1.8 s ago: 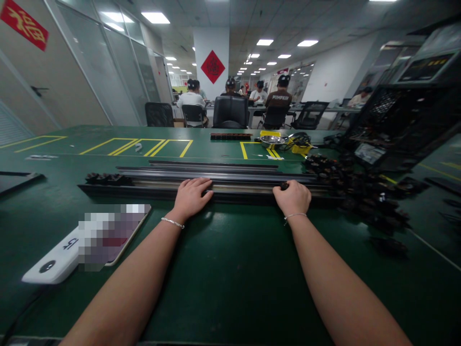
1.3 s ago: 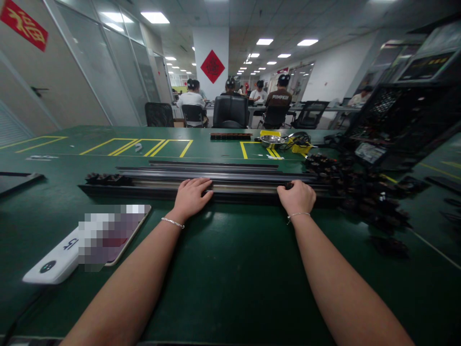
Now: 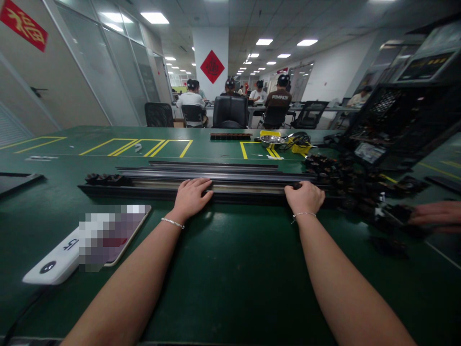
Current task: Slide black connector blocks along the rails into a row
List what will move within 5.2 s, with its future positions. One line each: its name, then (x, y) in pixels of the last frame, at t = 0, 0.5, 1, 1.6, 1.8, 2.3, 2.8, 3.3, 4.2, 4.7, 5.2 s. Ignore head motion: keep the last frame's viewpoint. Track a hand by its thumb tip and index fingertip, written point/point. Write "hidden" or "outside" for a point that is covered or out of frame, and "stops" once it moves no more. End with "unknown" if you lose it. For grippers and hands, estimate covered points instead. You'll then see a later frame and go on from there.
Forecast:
black connector block: (297, 185) (300, 186) (305, 186) (311, 186) (314, 186) (319, 187) (321, 187) (325, 187) (331, 188) (333, 188) (338, 189)
right hand: (291, 188)/(295, 186) (294, 188)/(299, 186) (299, 188)/(304, 185) (305, 189)/(311, 184) (307, 189)/(314, 184) (312, 190)/(320, 185) (314, 191)/(321, 186) (317, 190)/(326, 185) (322, 190)/(332, 186) (325, 190)/(334, 187) (330, 190)/(339, 187)

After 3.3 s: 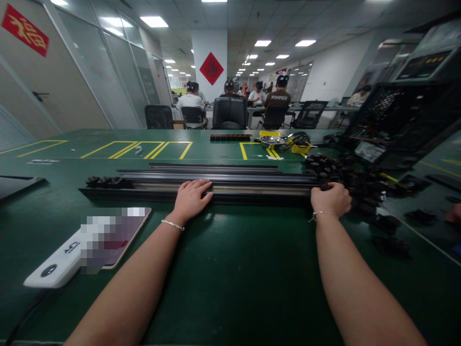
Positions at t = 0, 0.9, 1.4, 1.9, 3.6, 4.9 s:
black connector block: (325, 187) (331, 188) (333, 188) (338, 188) hidden hidden
right hand: (317, 190)/(326, 185) (322, 190)/(332, 186) (325, 190)/(334, 186) (330, 190)/(339, 186) unknown

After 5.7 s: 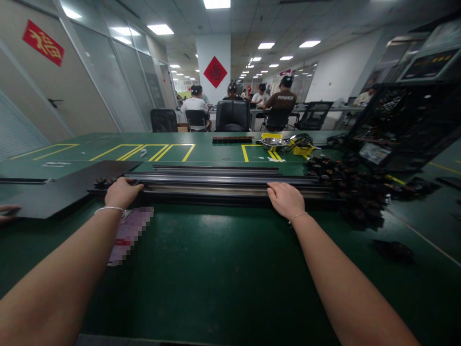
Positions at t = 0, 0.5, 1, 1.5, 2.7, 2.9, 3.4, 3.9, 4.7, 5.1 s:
black connector block: (133, 182) (136, 183) (143, 183) (153, 183) (164, 186) (164, 187) (168, 188) (169, 187) (173, 188) (177, 189)
left hand: (145, 185)/(132, 183) (148, 185)/(135, 183) (154, 186)/(142, 183) (162, 187)/(152, 184) (169, 188)/(160, 185) (170, 188)/(160, 186) (173, 188)/(164, 186) (175, 188)/(166, 186) (179, 188)/(171, 186) (182, 189)/(174, 186)

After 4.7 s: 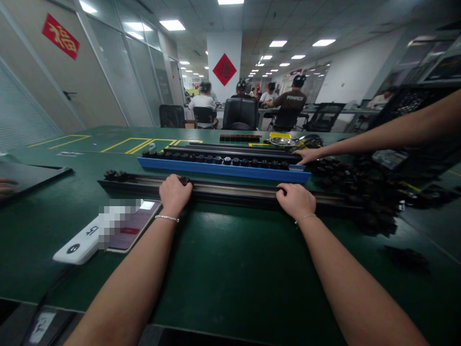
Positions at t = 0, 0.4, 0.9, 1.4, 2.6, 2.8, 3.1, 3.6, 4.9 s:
black connector block: (184, 181) (188, 182) (193, 181) (196, 182) (202, 182) (204, 182) (205, 183) (210, 184) (224, 186)
left hand: (188, 182)/(180, 180) (192, 183)/(184, 180) (197, 183)/(189, 181) (201, 183)/(193, 181) (209, 184)/(199, 182) (211, 185)/(201, 183) (212, 186)/(202, 183) (215, 188)/(206, 185) (217, 186)/(216, 189)

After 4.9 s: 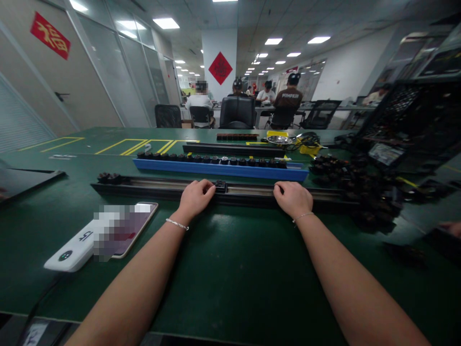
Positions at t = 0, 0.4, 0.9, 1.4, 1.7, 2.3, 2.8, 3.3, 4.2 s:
black connector block: (221, 186) (225, 186) (229, 187) (231, 187) (233, 187) (236, 187) (237, 187) (240, 188) (243, 187)
left hand: (214, 187)/(213, 189) (217, 192)/(217, 190) (220, 197)/(220, 195) (222, 200)/(224, 192) (225, 201)/(226, 191) (227, 204)/(229, 191) (230, 205)/(233, 192) (232, 206)/(234, 191) (233, 208)/(236, 192)
right hand: (277, 187)/(274, 189) (277, 187)/(274, 188) (277, 188)/(274, 187) (278, 187)/(274, 187) (278, 187)/(274, 187) (277, 188)/(274, 186) (277, 188)/(274, 187) (275, 186)/(272, 188) (244, 190)/(245, 180)

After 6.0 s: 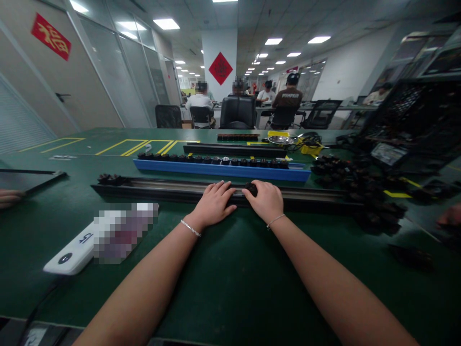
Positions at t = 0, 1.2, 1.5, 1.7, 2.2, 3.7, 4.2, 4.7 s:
black connector block: (252, 188) (262, 189) (264, 189) (266, 189) (271, 187) (280, 187) (281, 187) (285, 187)
left hand: (235, 207)/(236, 190) (231, 199)/(231, 192) (231, 199)/(230, 192) (231, 199)/(231, 193) (230, 199)/(230, 193) (230, 199)/(229, 196) stops
right hand: (245, 190)/(251, 186) (258, 189)/(261, 187) (261, 189)/(263, 186) (263, 190)/(264, 187) (268, 189)/(271, 185) (276, 189)/(280, 186) (278, 189)/(281, 187) (281, 189)/(284, 187)

